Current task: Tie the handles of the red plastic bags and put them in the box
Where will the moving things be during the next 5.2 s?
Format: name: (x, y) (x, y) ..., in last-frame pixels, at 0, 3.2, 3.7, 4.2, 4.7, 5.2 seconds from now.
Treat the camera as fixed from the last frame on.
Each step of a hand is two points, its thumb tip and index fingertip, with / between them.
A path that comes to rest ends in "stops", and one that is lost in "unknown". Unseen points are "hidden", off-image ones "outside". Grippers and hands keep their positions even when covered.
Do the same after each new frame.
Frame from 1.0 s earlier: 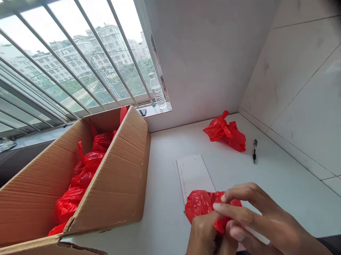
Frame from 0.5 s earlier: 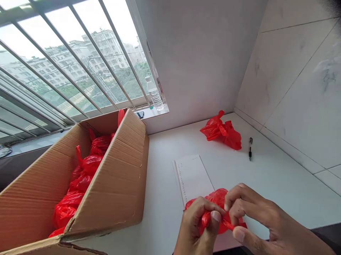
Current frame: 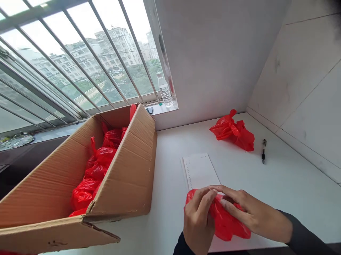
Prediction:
red plastic bag: (244, 137) (244, 137) (244, 127) (236, 160) (222, 184) (224, 190)
right hand: (222, 200)/(209, 196) (236, 180)/(232, 181) (243, 141)/(241, 134) (231, 182)/(224, 168) (232, 184)/(226, 179) (232, 191)/(230, 191)

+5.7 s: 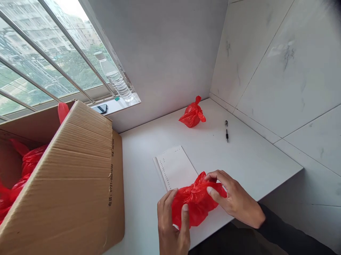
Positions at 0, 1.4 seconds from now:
left hand: (182, 205)/(178, 192) (171, 211)/(162, 204)
right hand: (209, 187)/(207, 184) (220, 196)/(211, 183)

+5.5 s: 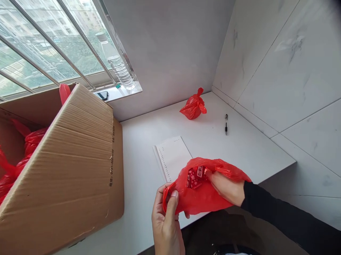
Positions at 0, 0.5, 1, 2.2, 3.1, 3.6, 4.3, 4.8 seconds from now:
red plastic bag: (201, 188) (202, 188) (201, 189) (205, 188) (211, 197) (217, 201) (208, 200) (207, 203)
left hand: (179, 189)/(177, 189) (178, 191)/(176, 190) (176, 191)/(172, 186) (182, 189)/(175, 183) (189, 213)/(169, 189) (184, 207)/(185, 198) (198, 203)/(199, 188) (185, 184)/(195, 190)

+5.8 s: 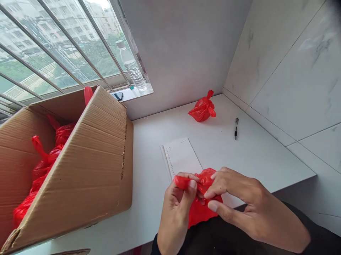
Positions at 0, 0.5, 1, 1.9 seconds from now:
red plastic bag: (204, 198) (204, 201) (201, 196) (199, 191)
left hand: (193, 182)/(198, 183) (193, 195)/(198, 195) (189, 193)/(193, 192) (170, 207)/(171, 189)
right hand: (214, 206)/(208, 203) (199, 177)/(190, 176) (199, 179)/(192, 173) (216, 162)/(215, 163)

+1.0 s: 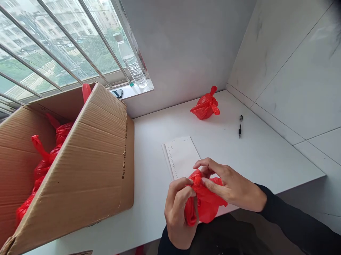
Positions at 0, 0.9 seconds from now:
red plastic bag: (206, 199) (202, 192)
left hand: (193, 196)/(198, 195) (173, 209)/(174, 190)
right hand: (203, 181)/(195, 174) (220, 162)/(220, 164)

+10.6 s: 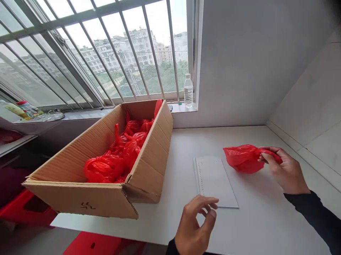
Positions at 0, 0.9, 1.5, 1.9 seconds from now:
red plastic bag: (245, 158) (242, 206) (237, 202) (233, 200)
left hand: (216, 213)/(220, 204) (223, 205)/(222, 209) (226, 200)/(228, 197) (209, 188)/(206, 189)
right hand: (262, 152)/(258, 149) (268, 205)/(263, 209) (266, 203)/(262, 204) (269, 200)/(264, 201)

